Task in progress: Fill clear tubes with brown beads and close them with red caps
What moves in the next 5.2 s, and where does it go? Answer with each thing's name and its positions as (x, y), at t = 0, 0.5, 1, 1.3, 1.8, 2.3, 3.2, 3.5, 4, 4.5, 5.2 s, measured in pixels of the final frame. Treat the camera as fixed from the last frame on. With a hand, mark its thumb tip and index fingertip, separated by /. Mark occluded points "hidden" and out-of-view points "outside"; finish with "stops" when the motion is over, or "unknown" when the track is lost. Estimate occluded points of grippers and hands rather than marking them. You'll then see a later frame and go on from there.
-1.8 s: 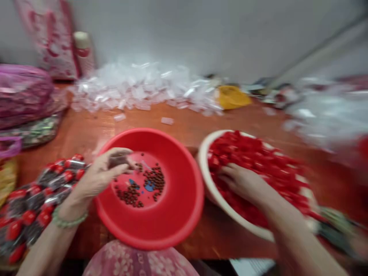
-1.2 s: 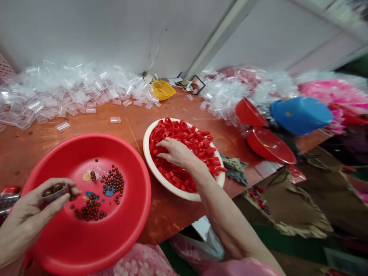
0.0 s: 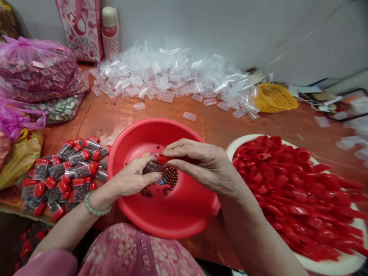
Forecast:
clear plastic tube: (153, 166) (146, 162) (143, 163) (143, 165) (143, 167) (139, 164) (146, 167) (149, 169) (125, 185) (78, 155) hidden
red plastic cap: (163, 159) (165, 154) (146, 156) (145, 157) (146, 163) (144, 158) (148, 162) (152, 156) (129, 181) (85, 151) hidden
clear plastic tube: hidden hidden hidden hidden hidden hidden (146, 157) (146, 157) (146, 157) (154, 157) (161, 168)
left hand: (167, 176)/(170, 172) (158, 170)/(158, 166) (159, 170)/(155, 171) (160, 172)/(153, 175) (158, 176)/(152, 177) (153, 170)/(152, 168) (164, 171)/(155, 180) (144, 146)/(165, 169) (116, 177)/(130, 185) (89, 157)/(84, 140) (169, 180)/(173, 163)
right hand: (166, 161)/(159, 160) (169, 160)/(164, 156) (152, 160)/(150, 157) (150, 160)/(149, 160) (156, 171)/(145, 166) (157, 159)/(165, 149) (146, 177)/(141, 151) (144, 176)/(142, 144) (142, 189)/(130, 176) (155, 163)/(154, 160) (169, 173)/(160, 160)

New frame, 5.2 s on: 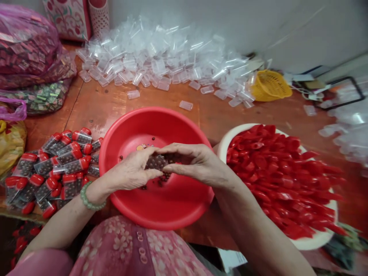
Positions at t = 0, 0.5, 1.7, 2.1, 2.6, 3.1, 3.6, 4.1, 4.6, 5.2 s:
clear plastic tube: (156, 163) (154, 165) (157, 157) (155, 162) (144, 155) (140, 154) (137, 152) (142, 157) (138, 154) (137, 155)
red plastic cap: hidden hidden hidden (315, 167) (211, 150) (160, 154) (152, 151) (152, 145) (159, 148) (154, 148)
left hand: (164, 175)/(168, 156) (165, 175)/(162, 169) (170, 164)/(165, 158) (165, 168)/(165, 158) (158, 169)/(157, 160) (156, 162)/(155, 152) (153, 158)/(149, 156) (155, 169)/(157, 160) (156, 166)/(151, 161) (151, 164)/(151, 160)
right hand: (164, 168)/(155, 154) (204, 166)/(198, 150) (238, 171)/(229, 175) (294, 165)/(298, 159) (207, 146)/(211, 131) (174, 148)/(172, 138) (157, 157)/(146, 142) (152, 148)/(149, 141) (158, 152)/(154, 147) (156, 151)/(151, 148)

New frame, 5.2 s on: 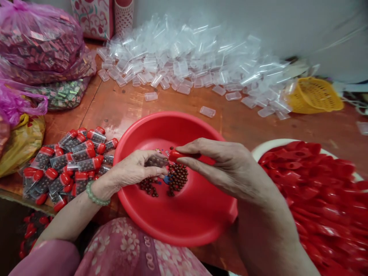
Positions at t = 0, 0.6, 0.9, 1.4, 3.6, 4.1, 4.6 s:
clear plastic tube: (156, 161) (156, 160) (156, 161) (157, 160) (161, 183) (93, 160) (75, 145)
red plastic cap: (177, 156) (178, 159) (172, 151) (180, 153) (165, 175) (102, 159) (84, 143)
left hand: (170, 173)/(170, 168) (169, 171)/(169, 167) (168, 172)/(171, 166) (167, 171)/(172, 165) (167, 168)/(154, 181) (95, 154)/(107, 162) (87, 148)/(82, 140)
right hand: (179, 160)/(173, 156) (182, 161)/(175, 160) (178, 153)/(171, 151) (183, 156)/(174, 154) (150, 181)/(151, 159) (150, 154)/(139, 145) unknown

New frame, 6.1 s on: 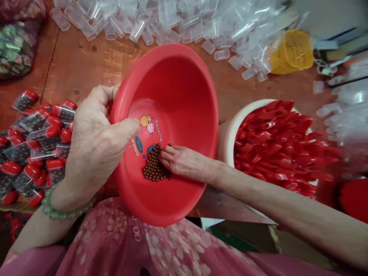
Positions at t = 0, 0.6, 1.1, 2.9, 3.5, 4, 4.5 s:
red plastic basin: (164, 135) (166, 132) (158, 147) stops
clear plastic tube: (164, 157) (134, 184) (146, 151) (148, 124) (151, 122) (152, 133) (137, 135)
red plastic cap: hidden hidden hidden hidden (243, 158) (293, 145) (184, 123)
left hand: (135, 122)/(134, 100) (125, 114)/(120, 101) (123, 133)/(113, 101) (163, 136)/(161, 128) (165, 142)/(165, 111) (174, 147)/(165, 138) (156, 145)/(154, 136)
right hand: (164, 162)/(165, 162) (139, 188)/(124, 182) (148, 166)/(128, 148) (228, 158)/(220, 163) (244, 161)/(244, 165) (287, 140)/(298, 129) (190, 111)/(174, 117)

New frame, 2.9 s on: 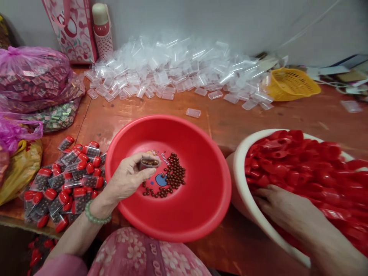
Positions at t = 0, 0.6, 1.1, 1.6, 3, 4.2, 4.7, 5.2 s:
clear plastic tube: (149, 163) (149, 162) (152, 168) (143, 170) (141, 167) (133, 167) (132, 174) (125, 171)
red plastic cap: hidden (271, 195) (280, 182) (179, 161) (165, 163) (153, 145) (158, 159) hidden
left hand: (161, 171)/(161, 165) (160, 177)/(161, 154) (169, 180)/(165, 172) (156, 178)/(156, 170) (157, 181)/(150, 169) (147, 178)/(156, 165) (145, 191)/(151, 174) (133, 192)/(142, 171)
right hand: (257, 195)/(250, 200) (274, 199)/(277, 203) (270, 177)/(280, 168) (180, 153)/(172, 156) (164, 171)/(155, 158) (154, 147)/(166, 144) (154, 159)/(155, 156) (151, 199)/(150, 202)

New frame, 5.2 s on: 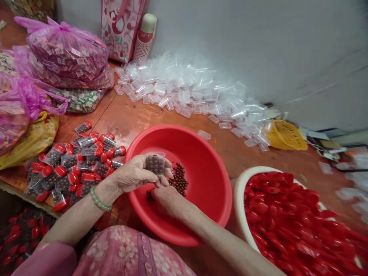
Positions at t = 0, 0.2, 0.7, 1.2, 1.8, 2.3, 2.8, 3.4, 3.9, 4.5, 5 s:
clear plastic tube: (155, 164) (154, 163) (159, 167) (161, 168) (160, 167) (157, 162) (159, 163) (110, 166) (102, 137) hidden hidden
red plastic cap: hidden hidden hidden (180, 149) (165, 157) (160, 154) (160, 156) (116, 167) (107, 140) hidden hidden
clear plastic tube: (204, 135) (204, 135) (204, 135) (204, 135) (204, 135) (204, 135) (204, 135) (204, 135) (204, 135) (200, 128) (190, 142)
left hand: (161, 184)/(172, 168) (162, 180)/(169, 167) (168, 180)/(173, 172) (173, 179)/(172, 173) (175, 179)/(168, 181) (172, 167)/(165, 178) (170, 165)/(164, 179) (118, 157)/(118, 172) (111, 151)/(122, 144) (166, 100)/(164, 96) (177, 101)/(169, 100)
right hand: (155, 199)/(152, 202) (159, 190)/(156, 192) (167, 161)/(165, 163) (176, 150)/(172, 142) (160, 153)/(160, 153) (148, 180)/(154, 147) (153, 173)/(154, 150) (179, 152)/(176, 134) (217, 124)/(214, 124) (197, 131)/(201, 128) (179, 147)/(187, 140)

